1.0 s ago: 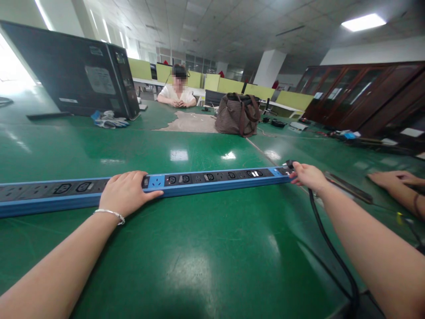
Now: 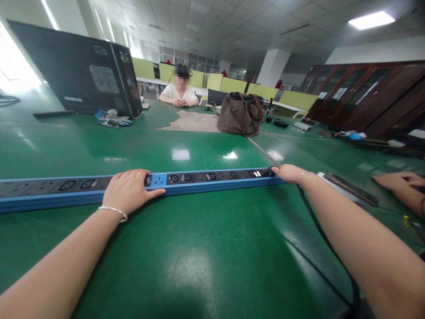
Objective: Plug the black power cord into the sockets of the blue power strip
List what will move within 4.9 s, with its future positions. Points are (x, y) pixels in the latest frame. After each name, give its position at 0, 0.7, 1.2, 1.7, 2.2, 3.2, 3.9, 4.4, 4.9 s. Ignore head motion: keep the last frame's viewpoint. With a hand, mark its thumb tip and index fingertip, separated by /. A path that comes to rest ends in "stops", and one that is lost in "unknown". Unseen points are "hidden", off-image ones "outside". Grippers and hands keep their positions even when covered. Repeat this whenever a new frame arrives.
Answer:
black power cord with plug: hidden (312, 233) (307, 231) (307, 229) (314, 232) (291, 231) (287, 232) (284, 224) (283, 229)

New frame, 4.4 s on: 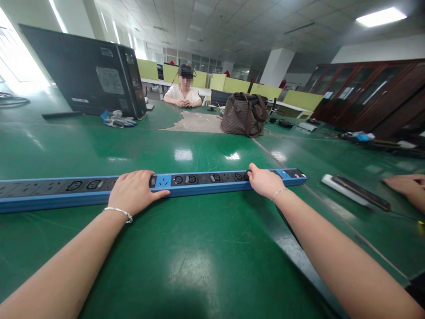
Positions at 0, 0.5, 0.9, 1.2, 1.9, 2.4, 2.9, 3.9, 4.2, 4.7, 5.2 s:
black power cord with plug: (290, 228) (289, 233) (284, 235) (274, 235) (280, 223) (267, 228) (236, 229) (222, 233) (220, 229) (216, 230) (213, 229)
left hand: (168, 190)/(155, 175) (168, 190)/(154, 176) (168, 190)/(154, 176) (169, 190)/(154, 176) (168, 190)/(154, 176) (169, 190)/(155, 176) (169, 191)/(155, 176) (168, 190)/(155, 176) (168, 188)/(155, 176) (210, 172)/(195, 173) (210, 174)/(206, 176)
right hand: (249, 173)/(250, 173) (250, 172)/(250, 173) (250, 172)/(252, 172) (249, 171)/(256, 176) (249, 173)/(256, 182) (241, 172)/(242, 185) (210, 171)/(211, 183) (201, 177)/(206, 185) (224, 172)/(222, 180) (221, 177)/(217, 172) (221, 177)/(216, 172)

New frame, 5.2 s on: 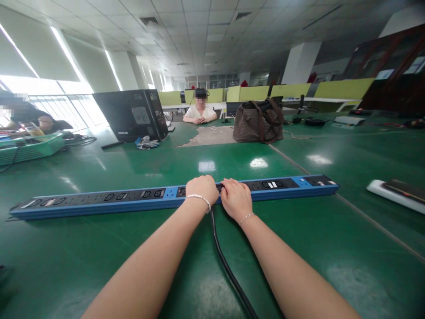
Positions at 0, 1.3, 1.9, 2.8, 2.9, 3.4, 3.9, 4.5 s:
black power cord with plug: (216, 242) (218, 248) (218, 251) (159, 252) (160, 253) (162, 255) (166, 256) (166, 257)
left hand: (210, 186)/(209, 188) (214, 186)/(211, 185) (209, 185)/(205, 185) (168, 183)/(166, 185) (169, 185)/(167, 187) (172, 188)/(170, 189) stops

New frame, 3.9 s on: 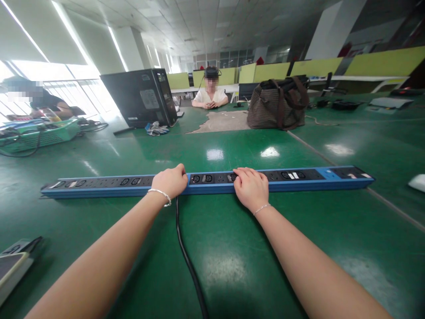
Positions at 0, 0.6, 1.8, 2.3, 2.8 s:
black power cord with plug: (180, 239) (180, 240) (180, 238) (180, 238) (132, 236)
left hand: (185, 175)/(182, 176) (184, 174)/(182, 176) (184, 174)/(177, 177) (185, 174)/(178, 177) (144, 162)/(140, 168)

